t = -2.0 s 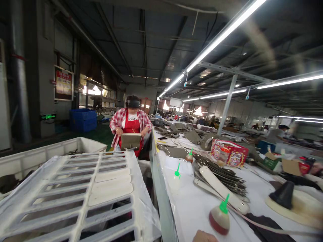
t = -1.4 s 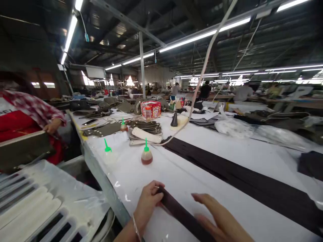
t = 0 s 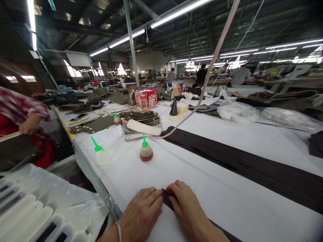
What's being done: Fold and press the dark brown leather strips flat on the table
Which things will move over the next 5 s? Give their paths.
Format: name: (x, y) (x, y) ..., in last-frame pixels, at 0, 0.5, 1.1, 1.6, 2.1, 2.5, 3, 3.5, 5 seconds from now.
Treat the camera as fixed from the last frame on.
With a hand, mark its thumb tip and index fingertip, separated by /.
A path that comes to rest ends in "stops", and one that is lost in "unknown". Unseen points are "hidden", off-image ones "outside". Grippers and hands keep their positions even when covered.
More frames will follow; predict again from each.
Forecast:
dark brown leather strip: (212, 226) (215, 228) (213, 225) (209, 222) (215, 225) (221, 228) (224, 231) (229, 237) outside
left hand: (158, 206)/(166, 200) (158, 206)/(165, 198) (156, 206)/(164, 197) (151, 205)/(159, 203) (161, 196)/(171, 194) (158, 199)/(173, 195) (158, 200)/(175, 196) (162, 204)/(181, 201) (185, 228)/(214, 223)
right hand: (174, 198)/(165, 194) (176, 201)/(165, 194) (173, 204)/(164, 190) (173, 205)/(161, 188) (177, 202)/(168, 188) (184, 204)/(177, 207) (185, 209)/(178, 207) (196, 219)/(189, 214) outside

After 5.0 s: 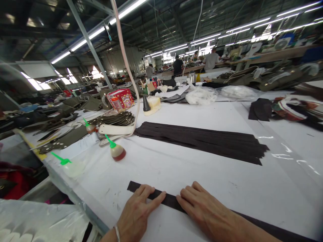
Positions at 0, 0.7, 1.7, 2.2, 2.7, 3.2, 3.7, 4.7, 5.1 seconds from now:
dark brown leather strip: (207, 212) (209, 212) (229, 223) (222, 222) (219, 224) (220, 223) (219, 223) (225, 228) (224, 227)
left hand: (146, 203)/(166, 192) (143, 205)/(163, 191) (171, 215)/(188, 201) (156, 208)/(175, 198) (182, 215)/(197, 205) (181, 214)/(196, 204) (178, 217)/(204, 206) (215, 233)/(242, 225) (221, 240)/(251, 233)
right hand: (188, 205)/(181, 207) (203, 212)/(195, 214) (221, 220)/(208, 216) (226, 224)/(215, 223) (218, 223)/(206, 221) (223, 217)/(215, 223) (232, 229)/(218, 222) outside outside

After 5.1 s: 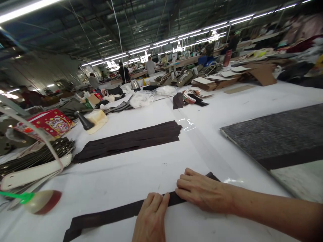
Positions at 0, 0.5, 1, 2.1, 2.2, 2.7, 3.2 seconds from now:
dark brown leather strip: (154, 204) (151, 204) (155, 204) (170, 202) (170, 201) (167, 201) (153, 206)
left hand: (156, 215)/(171, 194) (157, 209)/(176, 190) (164, 205)/(181, 192) (181, 199)/(200, 184) (182, 198)/(202, 184) (179, 204)/(192, 186) (174, 207)/(185, 188)
right hand: (183, 193)/(188, 199) (196, 190)/(197, 194) (209, 188)/(206, 191) (233, 185)/(225, 188) (238, 185)/(228, 188) (233, 194)/(210, 188) (211, 203)/(188, 190)

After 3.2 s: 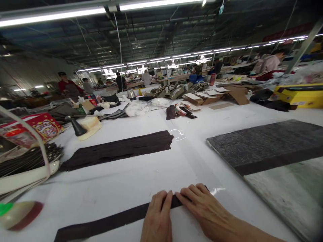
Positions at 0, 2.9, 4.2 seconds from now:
dark brown leather strip: (144, 211) (123, 143) hidden
left hand: (163, 212)/(174, 193) (80, 151)/(77, 150) (167, 156)/(168, 148)
right hand: (196, 206)/(176, 194) (156, 139)/(154, 140) (249, 170)/(241, 167)

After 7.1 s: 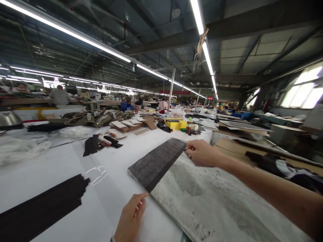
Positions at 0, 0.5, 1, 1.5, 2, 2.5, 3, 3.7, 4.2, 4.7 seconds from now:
dark brown leather strip: (199, 152) outside outside hidden hidden hidden hidden hidden hidden hidden
left hand: (145, 200)/(148, 194) outside unknown
right hand: (190, 149)/(193, 153) outside unknown

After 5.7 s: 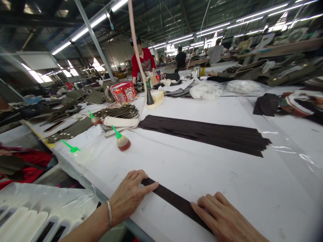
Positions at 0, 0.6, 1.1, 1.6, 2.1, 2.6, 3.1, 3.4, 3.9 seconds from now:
dark brown leather strip: (202, 217) (230, 234) outside outside (236, 237) (237, 237) (238, 239) (240, 241) (237, 240)
left hand: (143, 188)/(159, 184) (184, 215)/(198, 205) (180, 218)/(207, 210) (173, 215)/(207, 212) (184, 211)/(201, 201) (184, 219)/(208, 209) (191, 219)/(213, 210) outside/(239, 238) outside/(234, 241)
right hand: (208, 214)/(192, 208) (225, 225)/(203, 216) outside/(234, 239) outside (222, 224)/(210, 218) (243, 240)/(235, 239) outside (242, 237)/(242, 240) (239, 232)/(236, 228)

